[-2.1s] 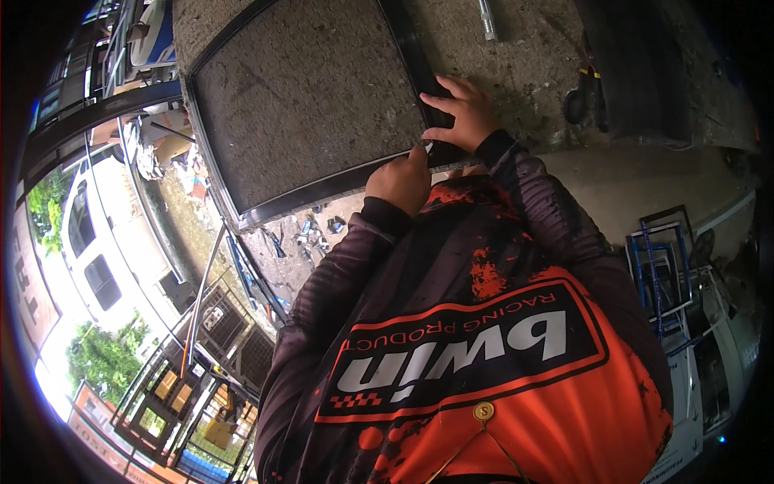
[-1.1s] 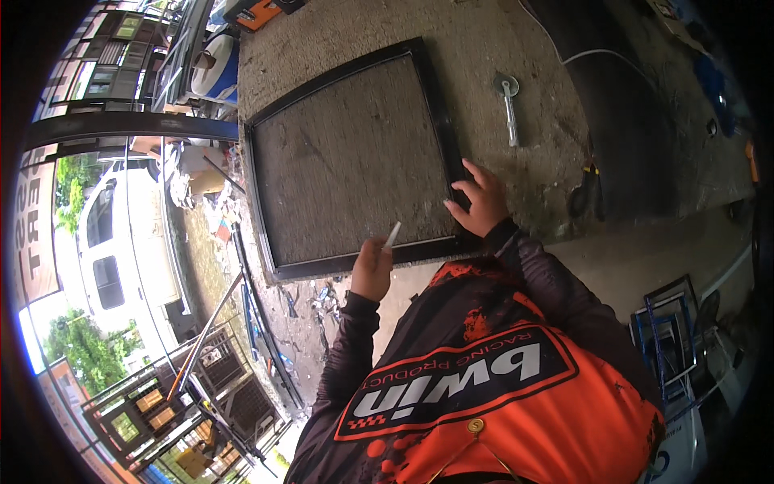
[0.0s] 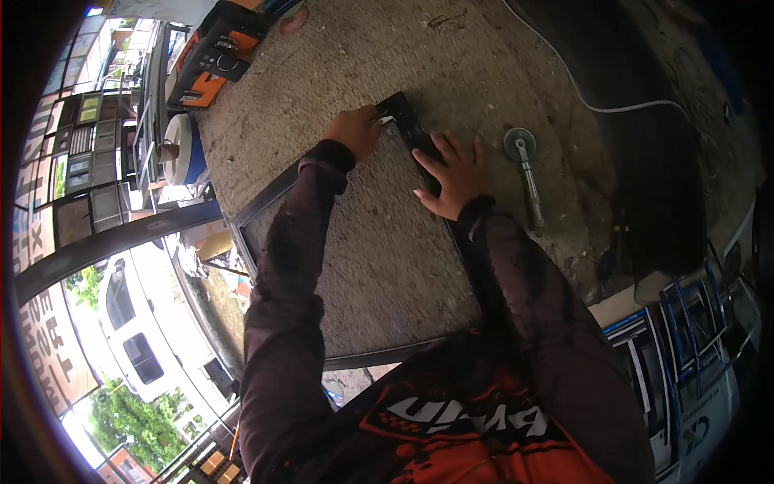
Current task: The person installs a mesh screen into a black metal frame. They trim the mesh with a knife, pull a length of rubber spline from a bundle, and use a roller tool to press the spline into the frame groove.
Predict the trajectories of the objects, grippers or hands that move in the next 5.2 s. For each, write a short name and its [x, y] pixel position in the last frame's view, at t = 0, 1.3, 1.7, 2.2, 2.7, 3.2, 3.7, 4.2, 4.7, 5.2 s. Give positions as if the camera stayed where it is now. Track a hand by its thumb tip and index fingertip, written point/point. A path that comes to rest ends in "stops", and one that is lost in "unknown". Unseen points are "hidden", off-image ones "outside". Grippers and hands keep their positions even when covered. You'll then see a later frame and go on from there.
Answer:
black metal frame with mesh screen: [369, 248] [377, 237] [379, 229] [382, 249] stops
small silver knife: [385, 121] [308, 334] [315, 350] [325, 370] [327, 358] [324, 357] [328, 357] [331, 357] [250, 237] [252, 216]
left hand: [377, 124]/[376, 116] [309, 347]/[312, 345] [341, 388]/[344, 380] [324, 375]/[322, 369] [324, 365]/[323, 364] [320, 364]/[319, 362] [325, 364]/[321, 364] [327, 362]/[326, 361] [246, 244]/[245, 239] [246, 218]/[243, 217]
right hand: [423, 190]/[419, 151] [442, 151]/[434, 124] [436, 171]/[437, 133] [385, 361]/[375, 348] stops

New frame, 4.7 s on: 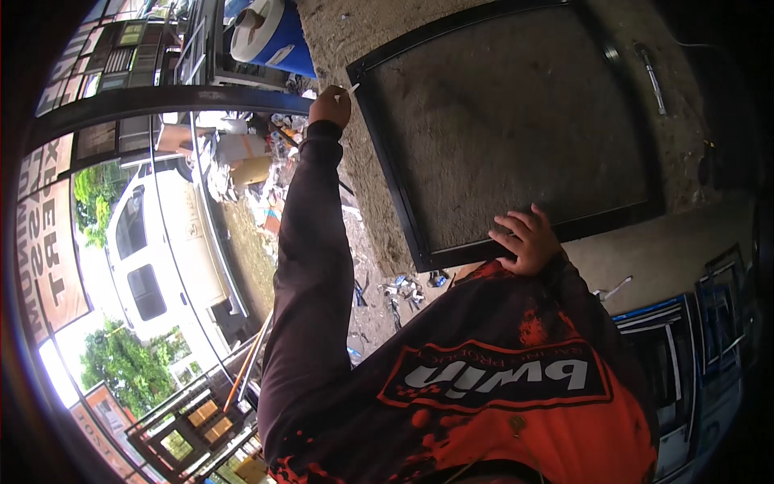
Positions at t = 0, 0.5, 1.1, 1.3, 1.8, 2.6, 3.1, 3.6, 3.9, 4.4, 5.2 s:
left hand: [345, 94]/[342, 93] [349, 73]/[341, 76] [357, 75]/[347, 79] [358, 75]/[349, 74] [352, 74]/[343, 77] [350, 76]/[341, 80] [350, 74]/[341, 79] [357, 68]/[347, 72] [348, 70]/[339, 75] [348, 76]/[341, 80] [357, 89]/[348, 91]

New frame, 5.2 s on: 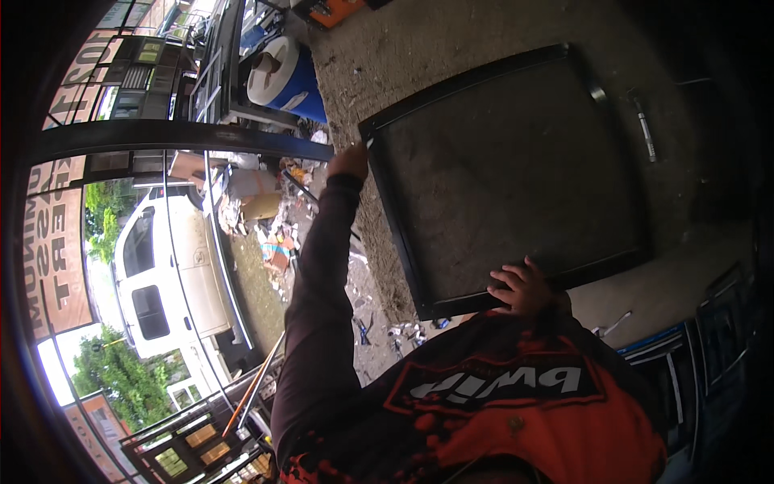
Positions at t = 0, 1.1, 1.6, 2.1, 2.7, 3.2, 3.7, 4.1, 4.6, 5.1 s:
small silver knife: [368, 144] [512, 197] [656, 162] hidden hidden hidden hidden hidden hidden hidden
left hand: [362, 152]/[354, 152] [485, 306]/[490, 296] outside [588, 338]/[582, 335] [565, 356]/[563, 355] [564, 369]/[563, 369] [581, 383]/[580, 382] [650, 333]/[649, 332] unknown
right hand: [496, 313]/[494, 290] [522, 229]/[519, 233] unknown

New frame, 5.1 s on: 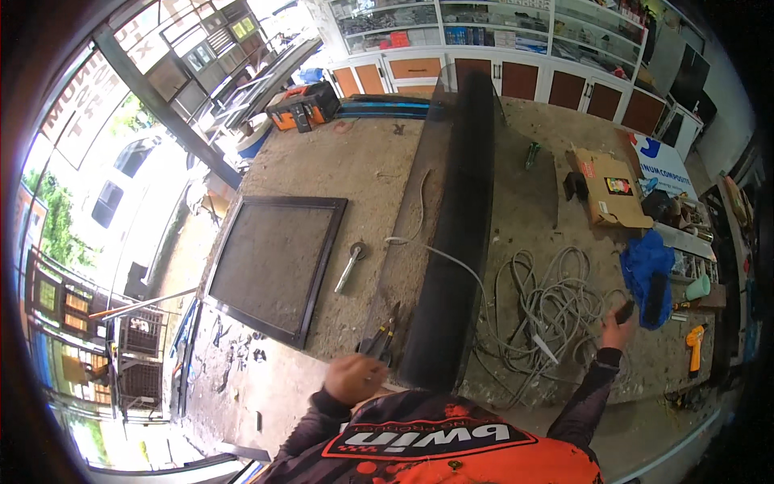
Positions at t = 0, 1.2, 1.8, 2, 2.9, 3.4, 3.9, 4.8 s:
black metal frame with mesh screen: [276, 264] [276, 264] [280, 255] [267, 257] [213, 475] outside outside [285, 461]
small black vape device: [624, 312] [171, 426] [234, 464] [278, 480] hidden hidden hidden hidden
left hand: [382, 368]/[378, 366] [272, 338]/[272, 337] [254, 292]/[267, 291] [231, 294]/[239, 291] outside outside outside [449, 441]/[460, 437]
right hand: [612, 307]/[618, 301] [157, 426]/[150, 425] [201, 461]/[184, 453] [253, 478]/[232, 472] [595, 248]/[604, 242] [400, 258]/[392, 236] [218, 364]/[219, 362] [278, 454]/[272, 451]

